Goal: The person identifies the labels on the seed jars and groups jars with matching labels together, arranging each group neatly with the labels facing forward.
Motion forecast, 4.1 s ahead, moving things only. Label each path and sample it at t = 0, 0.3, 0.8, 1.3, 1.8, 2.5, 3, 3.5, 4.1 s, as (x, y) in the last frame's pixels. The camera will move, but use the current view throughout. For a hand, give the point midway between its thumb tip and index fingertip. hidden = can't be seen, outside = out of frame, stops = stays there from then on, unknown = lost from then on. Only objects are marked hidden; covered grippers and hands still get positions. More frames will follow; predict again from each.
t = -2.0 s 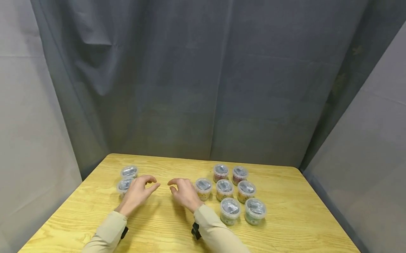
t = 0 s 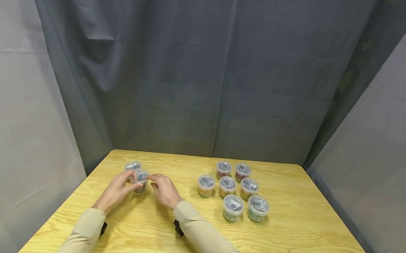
seed jar with purple label: (140, 181) (148, 180) (159, 179) (170, 175) (178, 173) (187, 174) (190, 175) stops
left hand: (146, 181) (154, 180) (164, 176) (175, 169) (182, 167) (191, 170) (195, 172) (198, 172) (199, 171)
right hand: (157, 179) (161, 177) (171, 175) (183, 170) (191, 169) (198, 171) (201, 172) (203, 171) (206, 170)

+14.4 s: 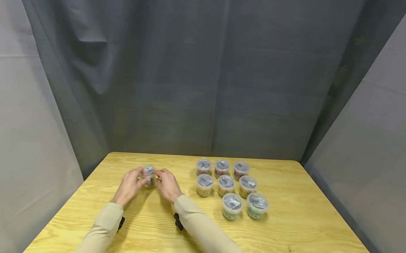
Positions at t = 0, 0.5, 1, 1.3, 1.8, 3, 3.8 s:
seed jar with green label: (148, 176) (162, 174) (172, 172) (176, 172) (182, 169) (192, 172) (195, 174)
left hand: (155, 177) (168, 175) (177, 171) (181, 171) (188, 165) (199, 169) (201, 171)
right hand: (162, 175) (173, 172) (182, 170) (186, 170) (195, 167) (204, 169) (207, 170)

